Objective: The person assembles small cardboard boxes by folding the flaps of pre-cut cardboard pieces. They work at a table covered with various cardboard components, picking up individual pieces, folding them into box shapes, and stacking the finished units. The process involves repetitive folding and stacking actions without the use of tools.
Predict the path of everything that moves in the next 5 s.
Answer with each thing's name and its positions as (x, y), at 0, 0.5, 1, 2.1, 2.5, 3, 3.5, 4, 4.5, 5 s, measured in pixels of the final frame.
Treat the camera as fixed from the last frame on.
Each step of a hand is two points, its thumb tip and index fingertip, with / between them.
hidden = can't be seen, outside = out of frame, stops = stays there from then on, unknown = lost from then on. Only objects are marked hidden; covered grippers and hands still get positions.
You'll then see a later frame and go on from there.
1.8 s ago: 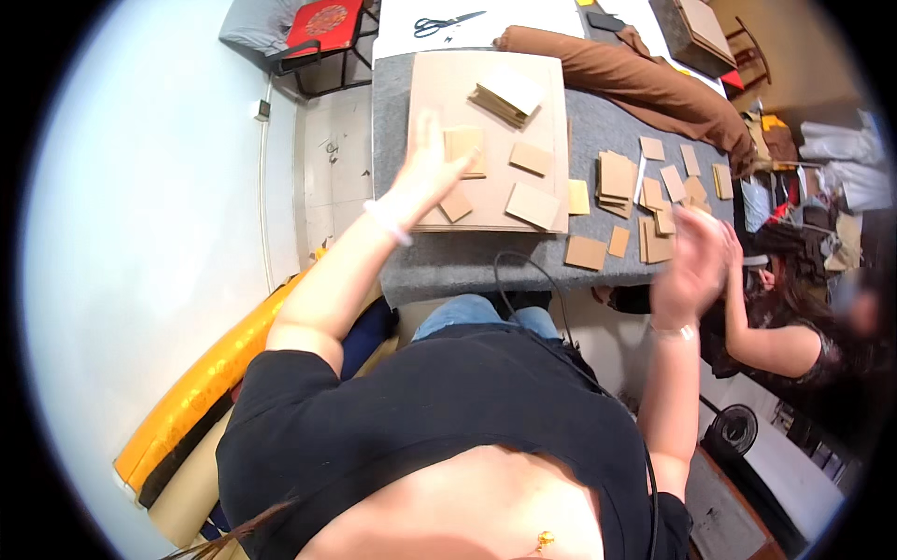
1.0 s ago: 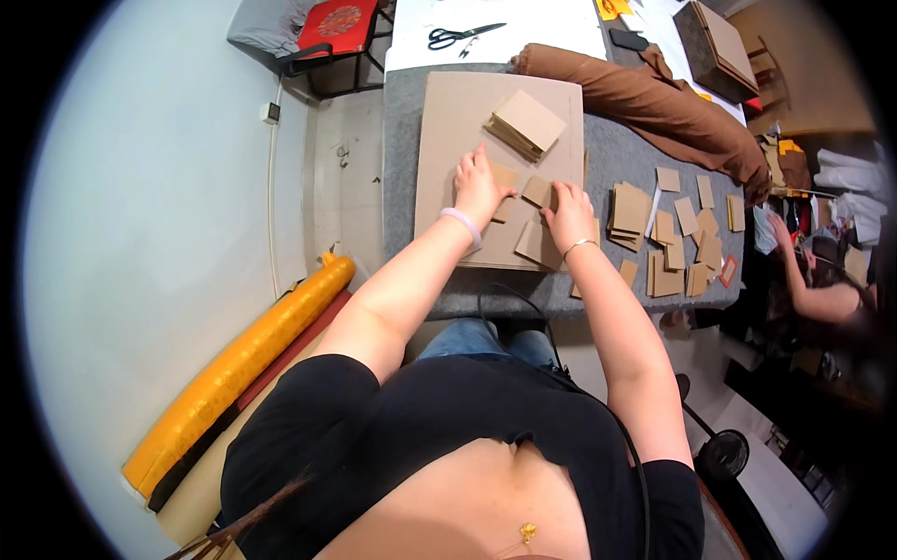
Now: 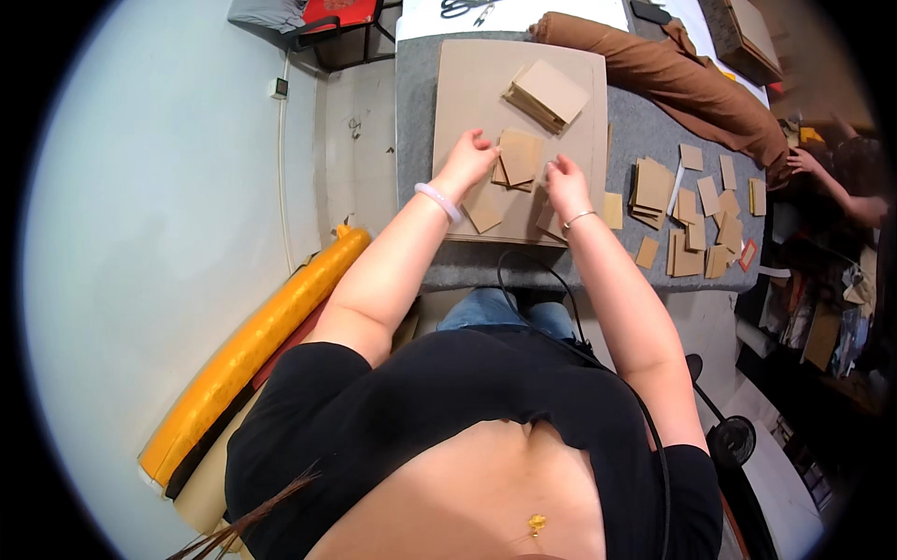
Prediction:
stack of small cardboard cards: (519, 158) (519, 158) (519, 158) (516, 150) (515, 157) (517, 157) (522, 167) (538, 163) (593, 186) (610, 197)
pale cardboard card: (549, 220) (558, 217) (560, 222) (591, 229) (605, 225) (577, 191) (558, 179) (575, 180) (616, 199) hidden
left hand: (499, 150)/(478, 132) (500, 227)/(480, 188) (546, 228)/(529, 204) (522, 169)/(485, 137) (497, 162)/(475, 130) (511, 159)/(483, 131) (521, 161)/(510, 156) (544, 173)/(539, 159) (581, 202)/(585, 178) (615, 216)/(603, 170)
right hand: (548, 165)/(558, 157) (561, 243)/(575, 203) (562, 243)/(581, 203) (574, 243)/(610, 211) (583, 233)/(621, 210) (560, 196)/(576, 185) (552, 175)/(553, 171) (551, 191)/(598, 163) (585, 213)/(633, 175) (628, 207)/(612, 186)

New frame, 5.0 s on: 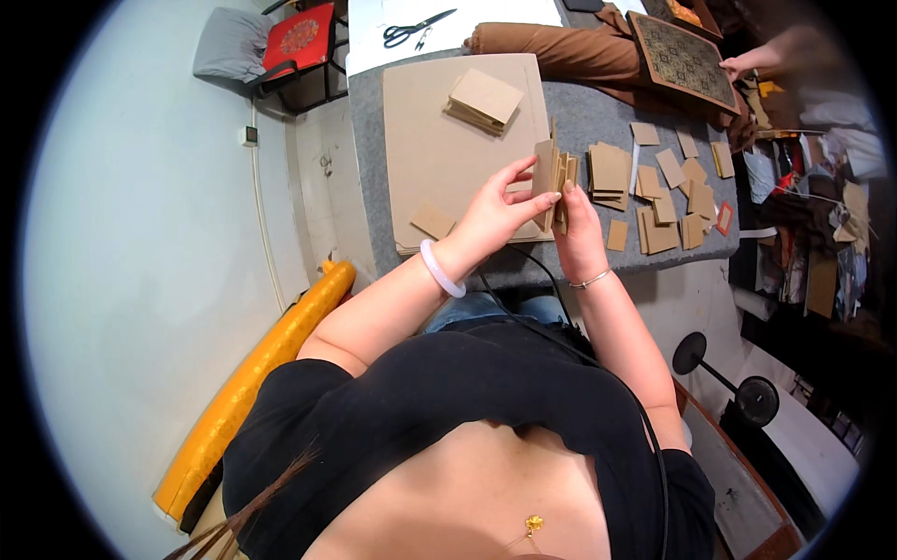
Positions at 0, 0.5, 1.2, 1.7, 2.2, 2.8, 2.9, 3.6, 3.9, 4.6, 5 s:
stack of small cardboard cards: (555, 183) (569, 197) (553, 210) (526, 246) (669, 264) (722, 309) (723, 302) (633, 138) (587, 114) stops
small narrow cardboard card: (432, 221) (432, 221) (432, 221) (432, 221) (429, 244) (587, 211) (596, 208) (620, 275) (585, 304) (555, 308) (573, 248)
grey-brown cardboard card: (645, 133) (645, 133) (645, 133) (645, 133) (645, 133) (645, 133) (645, 133) (645, 133) (645, 133) (638, 133) (693, 153)
left hand: (552, 197)/(537, 158) (560, 206)/(551, 154) (560, 231)/(547, 214) (519, 253)/(512, 232) (421, 258)/(429, 230) (590, 223)/(568, 207) (598, 222)/(577, 210) (626, 274)/(615, 276) (591, 302)/(586, 308) (564, 304)/(552, 310) (576, 243)/(562, 244)
right hand: (569, 187)/(553, 172) (568, 210)/(576, 178) (533, 241)/(587, 202) (533, 256)/(527, 251) (682, 281)/(669, 271) (728, 319)/(719, 312) (728, 314)/(719, 308) (622, 136)/(614, 138) (575, 113)/(572, 111) (638, 139)/(634, 120) (687, 161)/(685, 159)

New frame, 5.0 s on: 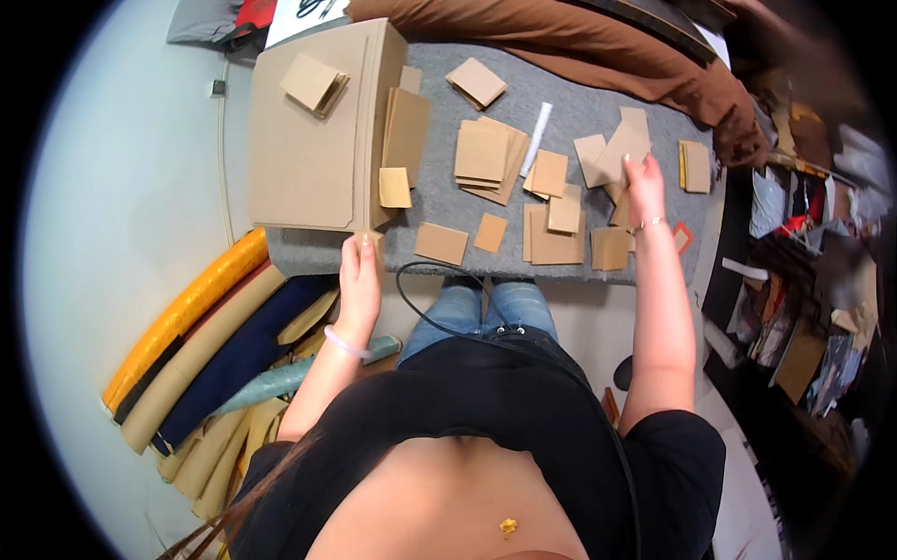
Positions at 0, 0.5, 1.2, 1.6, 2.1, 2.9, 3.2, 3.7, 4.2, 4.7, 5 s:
small narrow cardboard card: (373, 248) (519, 241) (447, 219) (439, 220) stops
grey-brown cardboard card: (625, 148) (552, 251) (544, 218) (605, 267) (592, 333) (587, 378) (561, 348) (584, 304) (596, 339) (580, 350) (563, 347)
bunch of orange-tan cardboard cards: (548, 172) (548, 172) (546, 168) (566, 191) (589, 238) (545, 272) (525, 257) (510, 304) (518, 332) (535, 339) (540, 352)
left hand: (371, 244)/(370, 240) (510, 231)/(514, 218) (446, 220)/(434, 193) (507, 219)/(511, 202) (540, 213)/(535, 190) (484, 199)/(508, 192) (507, 221)/(510, 192) (493, 257)/(512, 215) (501, 274)/(524, 234) (521, 282)/(527, 235) (527, 291)/(531, 246)
right hand: (624, 158)/(627, 155) (570, 252)/(563, 243) (545, 187)/(553, 171) (588, 208)/(586, 227) (604, 241)/(599, 243) (585, 263)/(575, 279) (578, 249)/(560, 265) (610, 274)/(614, 238) (604, 284)/(592, 242) (614, 291)/(563, 270) (597, 308)/(559, 277)

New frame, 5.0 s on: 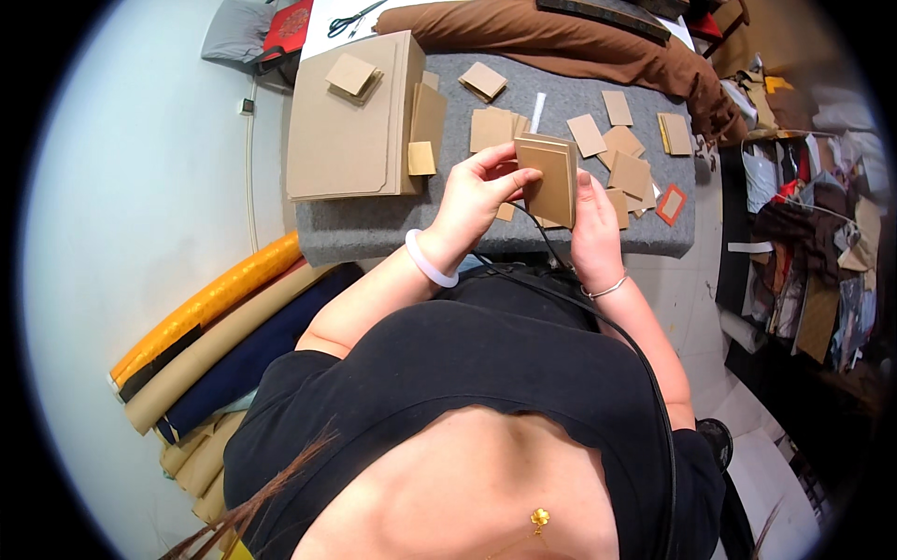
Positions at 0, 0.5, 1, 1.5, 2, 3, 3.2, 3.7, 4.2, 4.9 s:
grey-brown cardboard card: (561, 171) (563, 169) (592, 165) (546, 146) (551, 154) (532, 156) (524, 157) (541, 155) (515, 170) (474, 180)
bunch of orange-tan cardboard cards: (545, 181) (546, 182) (558, 173) (558, 171) (601, 165) (578, 158) (556, 166) (588, 161) (550, 184) (544, 169)
left hand: (532, 172)/(531, 147) (533, 174)/(529, 142) (535, 161)/(531, 143) (537, 157)/(533, 143) (529, 148)/(541, 142) (523, 157)/(528, 134) (528, 163)/(536, 134) (526, 153)/(539, 132) (507, 162)/(527, 161) (445, 149)/(488, 137)
right hand: (588, 177)/(557, 169) (579, 188)/(561, 174) (602, 171)/(593, 161) (583, 177)/(606, 146) (606, 172)/(601, 167) (578, 167)/(582, 156) (565, 173)/(571, 151) (598, 166)/(598, 156) (562, 190)/(565, 185) (560, 170)/(551, 165)

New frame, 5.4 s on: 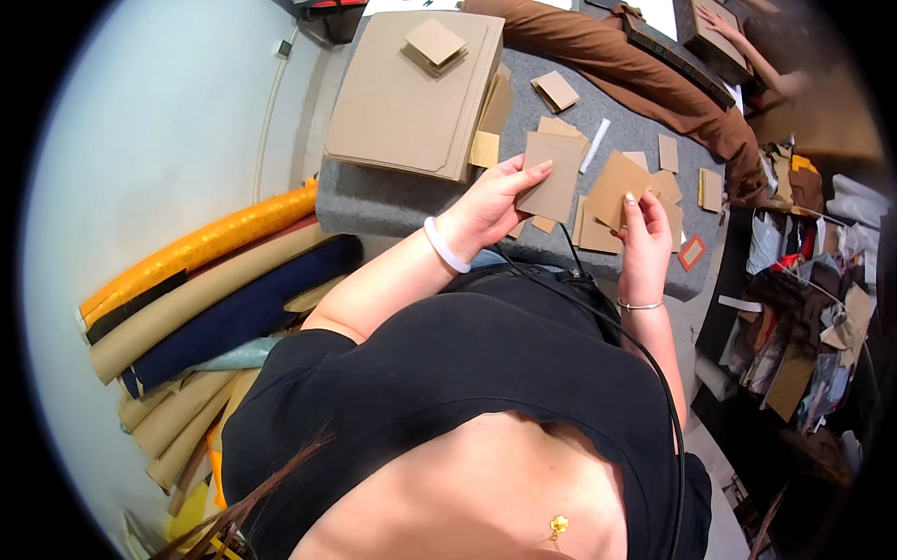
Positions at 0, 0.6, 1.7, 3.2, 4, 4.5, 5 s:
bunch of orange-tan cardboard cards: (617, 190) (567, 184) (551, 177) (600, 220) (638, 209) (628, 201) (619, 203)
left hand: (544, 165)/(561, 161) (557, 170)/(581, 152) (547, 158)/(576, 137) (605, 213)/(605, 222) (644, 205)/(639, 200) (603, 182)/(627, 186) (632, 210)/(630, 193)
right hand: (630, 199)/(627, 189) (562, 206)/(574, 183) (525, 230)/(567, 171) (581, 253)/(630, 192) (653, 220)/(649, 212) (656, 205)/(648, 203) (632, 213)/(637, 216)

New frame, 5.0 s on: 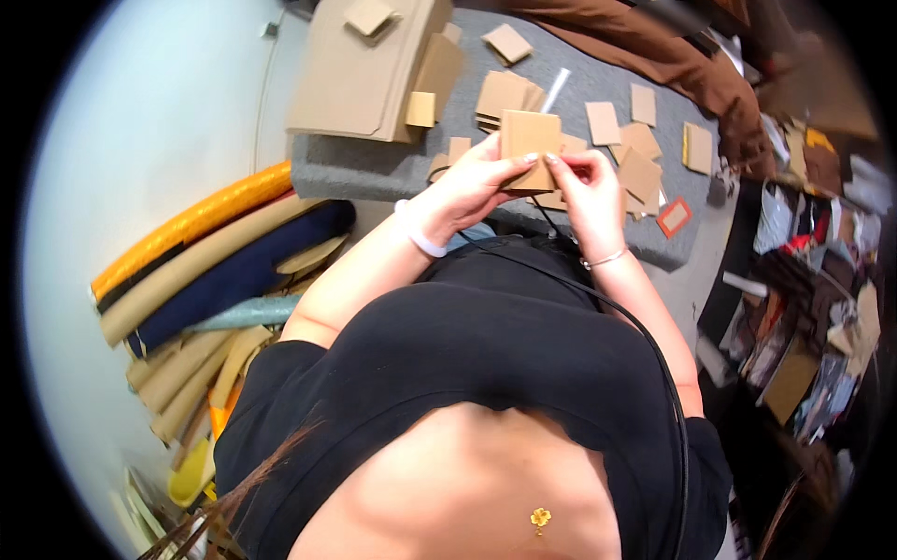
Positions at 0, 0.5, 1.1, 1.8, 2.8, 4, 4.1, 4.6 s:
bunch of orange-tan cardboard cards: (530, 150) (500, 156) (472, 138) (391, 149) (368, 139) (447, 108) (448, 107) (402, 91)
small bunch of tan cardboard cards: hidden (601, 207) (626, 204) (468, 118) (413, 139) hidden hidden hidden
left hand: (534, 156)/(545, 138) (511, 162)/(510, 140) (476, 146)/(476, 130) (393, 150)/(391, 127) (355, 144)/(368, 148) (426, 124)/(411, 65) (432, 127)/(420, 68) (427, 130)/(425, 71)
right hand: (550, 161)/(562, 165) (609, 212)/(622, 215) (627, 211)/(625, 215) (482, 127)/(479, 125) (408, 160)/(406, 114) (474, 122)/(477, 108) (474, 126)/(485, 109) (409, 143)/(413, 92)

